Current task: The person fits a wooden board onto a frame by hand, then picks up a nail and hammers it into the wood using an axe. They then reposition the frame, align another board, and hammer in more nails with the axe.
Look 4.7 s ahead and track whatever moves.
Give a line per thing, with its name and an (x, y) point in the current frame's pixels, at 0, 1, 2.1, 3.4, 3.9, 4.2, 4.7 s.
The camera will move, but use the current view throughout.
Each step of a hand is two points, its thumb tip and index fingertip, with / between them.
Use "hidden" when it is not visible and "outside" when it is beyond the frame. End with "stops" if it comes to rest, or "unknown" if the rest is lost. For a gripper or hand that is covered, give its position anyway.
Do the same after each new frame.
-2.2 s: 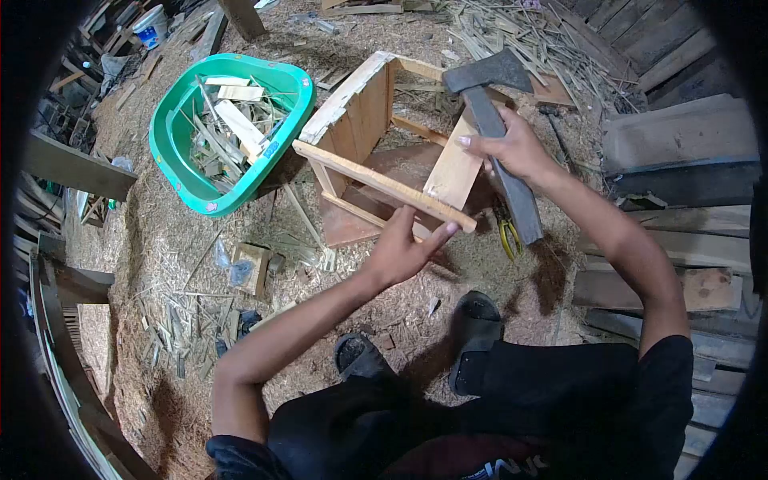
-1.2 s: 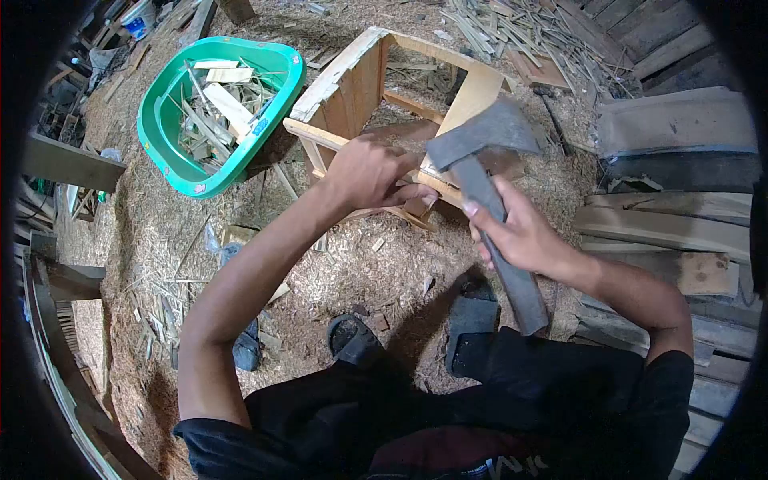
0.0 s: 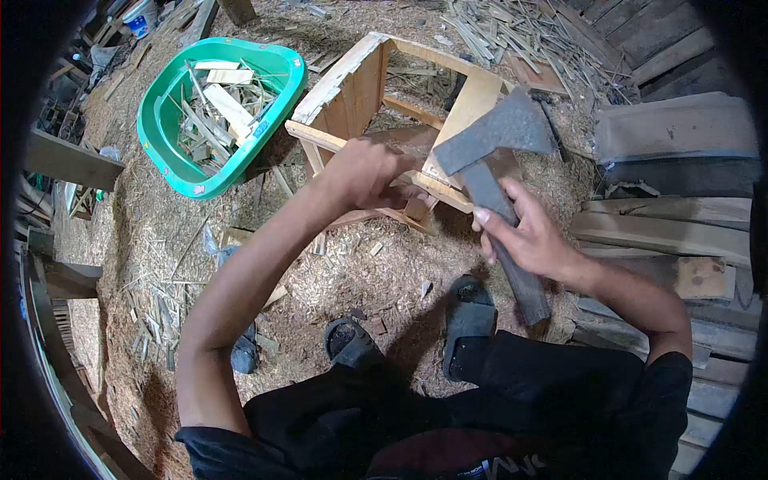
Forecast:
wooden stool-like frame: (390, 126) (395, 131) (395, 131) (309, 146) (306, 154) stops
axe with dark handle: (498, 194) (546, 184) (532, 191) (457, 93) (459, 110) (458, 127) (456, 129)
left hand: (413, 202)/(405, 171) (455, 181)/(438, 141) (459, 190)/(468, 128) (347, 120)/(367, 133) (380, 109)/(389, 120) stops
right hand: (480, 211)/(479, 198) (531, 182)/(531, 183) (513, 203)/(514, 193) (457, 124)/(446, 107) (461, 141)/(463, 127) (465, 157)/(472, 146) (468, 158)/(469, 143)

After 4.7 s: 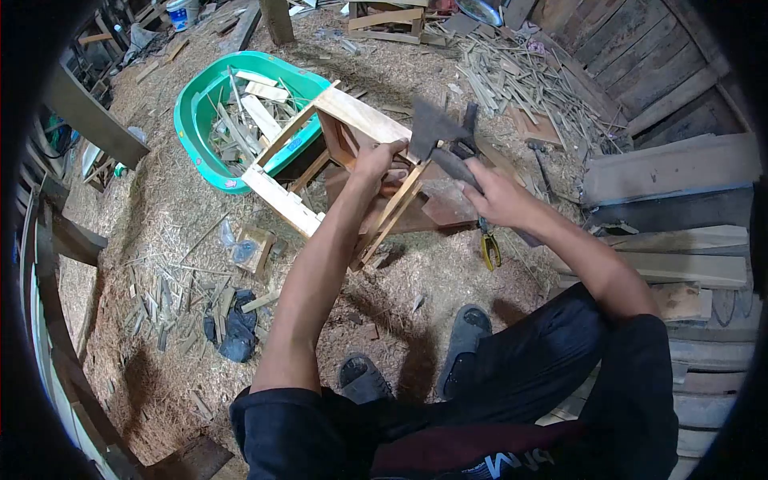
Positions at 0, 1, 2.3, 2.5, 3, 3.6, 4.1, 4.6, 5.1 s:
axe with dark handle: (456, 163) (471, 155) (471, 149) (474, 147) (467, 152) (470, 148) (472, 157) (471, 151) (465, 134)
right hand: (463, 185)/(465, 174) (464, 164)/(469, 176) (471, 160)/(469, 170) (471, 153)/(472, 164) (464, 159)/(461, 171) (466, 168)/(465, 161) (465, 162)/(465, 171) (463, 166)/(466, 166) (465, 161)/(465, 142)

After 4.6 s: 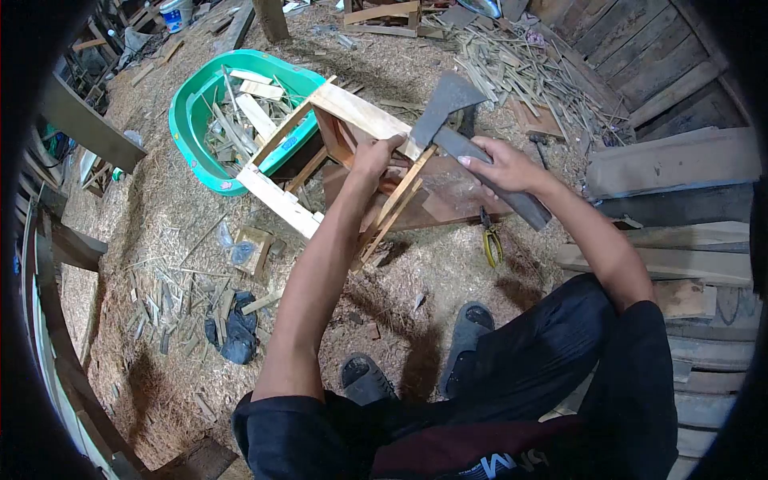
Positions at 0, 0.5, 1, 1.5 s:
axe with dark handle: (470, 146) (464, 129) (468, 126) (475, 126)
right hand: (462, 162)/(466, 161) (464, 157)/(464, 137) (465, 154)/(467, 136) (470, 147)/(472, 136)

